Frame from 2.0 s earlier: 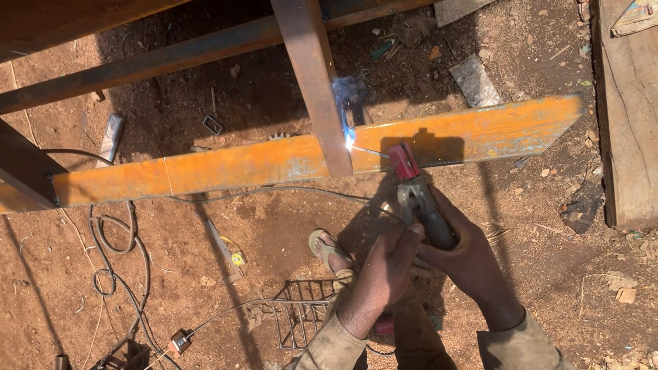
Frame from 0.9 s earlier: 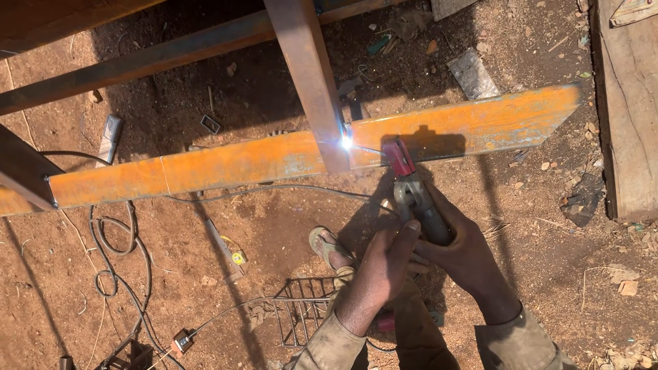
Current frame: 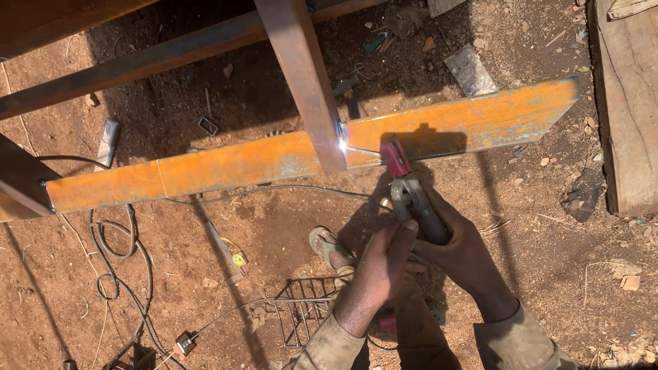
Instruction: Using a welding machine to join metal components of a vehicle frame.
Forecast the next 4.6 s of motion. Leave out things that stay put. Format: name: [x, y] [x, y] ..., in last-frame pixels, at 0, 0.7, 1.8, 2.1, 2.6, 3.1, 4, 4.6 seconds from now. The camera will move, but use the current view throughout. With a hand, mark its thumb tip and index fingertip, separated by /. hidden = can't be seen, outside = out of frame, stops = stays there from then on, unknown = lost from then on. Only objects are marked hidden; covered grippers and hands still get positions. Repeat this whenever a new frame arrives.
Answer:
left hand: [410, 223]/[424, 228] [415, 233]/[419, 242] [404, 233]/[419, 230] [404, 233]/[418, 232] [405, 239]/[412, 246] [400, 238]/[411, 238] [402, 240]/[412, 245] [404, 242]/[410, 249]
right hand: [410, 245]/[425, 187] [408, 248]/[427, 187] [403, 254]/[424, 190] stops

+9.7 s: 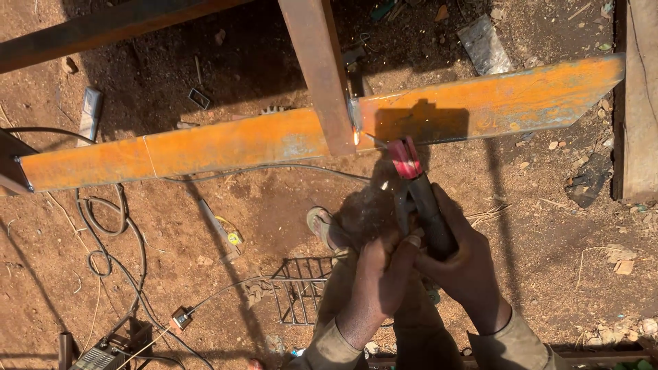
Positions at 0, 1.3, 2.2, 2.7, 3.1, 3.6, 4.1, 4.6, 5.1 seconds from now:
red and black electrode holder with welding rod: [423, 192] [411, 194] [410, 195] [410, 198] [421, 200] [413, 201] [410, 200] [412, 202] [427, 228]
left hand: [412, 237]/[420, 231] [405, 238]/[415, 236] [404, 239]/[410, 241] [403, 241]/[413, 244] [410, 245]/[415, 236] [406, 244]/[412, 242] [405, 244]/[408, 243] [402, 245]/[408, 246] [400, 261]/[412, 252]
right hand: [410, 249]/[434, 187] [404, 252]/[423, 186] [405, 252]/[424, 189] [404, 255]/[423, 190] [405, 255]/[436, 194] [403, 253]/[425, 195] [401, 255]/[423, 196] [400, 259]/[425, 200] [400, 276]/[441, 212]

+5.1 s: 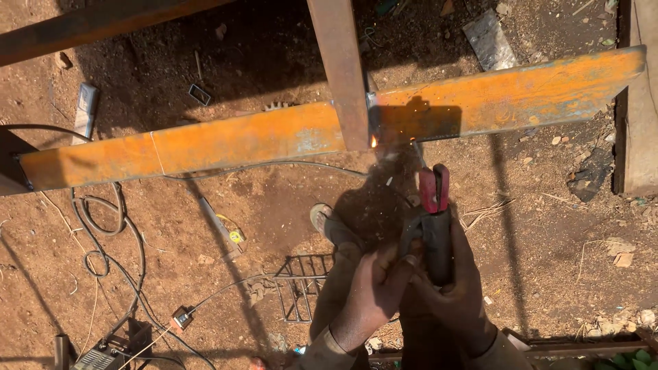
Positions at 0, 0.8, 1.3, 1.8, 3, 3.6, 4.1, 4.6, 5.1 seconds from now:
red and black electrode holder with welding rod: [436, 223] [294, 151] [304, 140] [307, 144] [310, 145] stops
left hand: [411, 255]/[422, 246] [295, 189]/[292, 156] [303, 181]/[309, 155] [311, 186]/[311, 160] [304, 185]/[301, 150] [305, 186]/[304, 153] [306, 187]/[305, 158] [308, 187]/[305, 151] [308, 189]/[308, 160]
right hand: [410, 269]/[449, 208] [295, 193]/[310, 180] [297, 184]/[312, 173] [299, 190]/[309, 177] [310, 192]/[318, 177] [309, 195]/[315, 184] stops

